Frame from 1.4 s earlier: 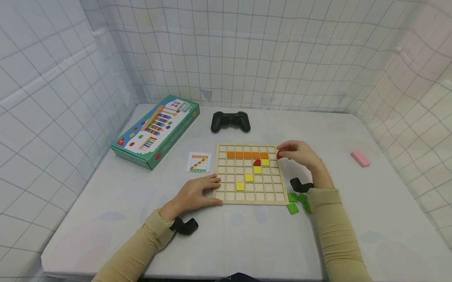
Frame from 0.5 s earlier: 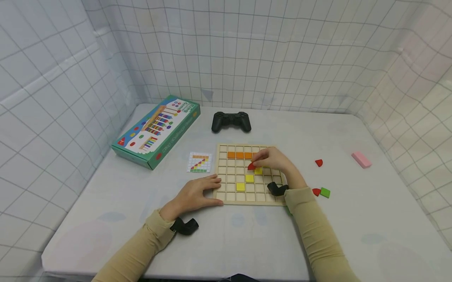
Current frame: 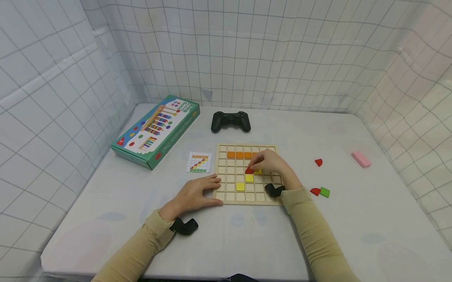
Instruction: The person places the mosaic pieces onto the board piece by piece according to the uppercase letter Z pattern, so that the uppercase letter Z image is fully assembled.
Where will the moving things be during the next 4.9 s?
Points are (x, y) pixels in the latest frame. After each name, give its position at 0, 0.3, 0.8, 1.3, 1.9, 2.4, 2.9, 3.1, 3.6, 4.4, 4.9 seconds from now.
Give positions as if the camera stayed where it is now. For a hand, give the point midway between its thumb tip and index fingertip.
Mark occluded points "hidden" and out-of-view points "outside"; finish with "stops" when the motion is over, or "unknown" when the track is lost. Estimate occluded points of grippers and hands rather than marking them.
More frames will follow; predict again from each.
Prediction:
red quarter-circle tile: (319, 162) (319, 162) (319, 162) (319, 162) (319, 162) (319, 162) (319, 162) (319, 162) (318, 163) (320, 161) (308, 150)
right hand: (243, 167) (248, 159) (274, 144) (293, 141) (309, 146) (314, 149) (314, 153) (315, 153) (313, 157) (311, 160) (297, 150)

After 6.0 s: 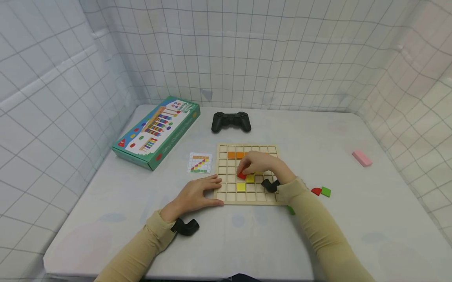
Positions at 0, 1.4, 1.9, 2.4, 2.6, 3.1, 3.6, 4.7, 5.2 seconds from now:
red quarter-circle tile: (316, 191) (316, 191) (316, 191) (316, 191) (316, 191) (316, 191) (316, 191) (313, 185) (282, 172)
right hand: (233, 173) (295, 158) (306, 167) (309, 177) (310, 180) (309, 185) (308, 188) (304, 187) (275, 174)

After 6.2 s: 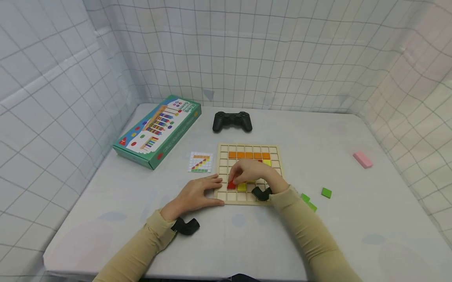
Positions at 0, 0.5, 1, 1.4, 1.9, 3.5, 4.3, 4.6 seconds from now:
right hand: (225, 182) (225, 184) (232, 171) (259, 158) (288, 169) (295, 194) (295, 195) (297, 191)

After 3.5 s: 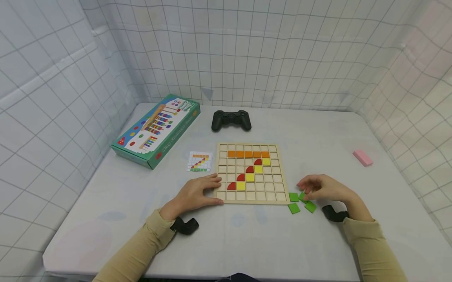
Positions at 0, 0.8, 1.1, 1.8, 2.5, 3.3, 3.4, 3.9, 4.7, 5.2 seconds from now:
green square tile: (303, 197) (302, 194) (304, 190) (306, 190) (266, 187) (232, 194) stops
right hand: (294, 193) (294, 194) (296, 190) (298, 190) (260, 185) (225, 190) (225, 191) (237, 185) (281, 184) (288, 185)

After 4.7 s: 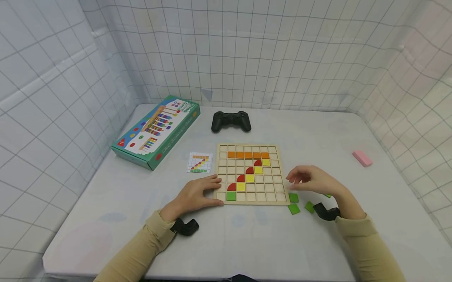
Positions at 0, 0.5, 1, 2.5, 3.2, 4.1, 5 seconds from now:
green square tile: (294, 197) (294, 197) (294, 197) (293, 195) (295, 193) (248, 191) (241, 196)
right hand: (281, 185) (287, 186) (287, 190) (287, 195) (290, 194) (242, 188) (249, 186)

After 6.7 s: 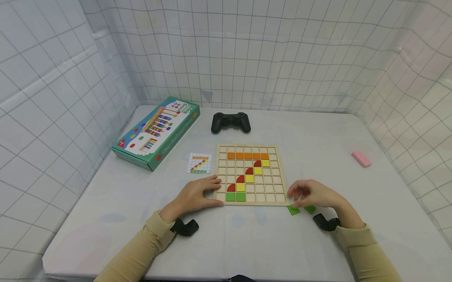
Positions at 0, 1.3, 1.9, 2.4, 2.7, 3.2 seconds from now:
green square tile: (293, 210) (293, 208) (294, 209) (284, 208) (273, 202) (256, 195)
right hand: (284, 201) (285, 207) (287, 208) (279, 208) (268, 200) (249, 193)

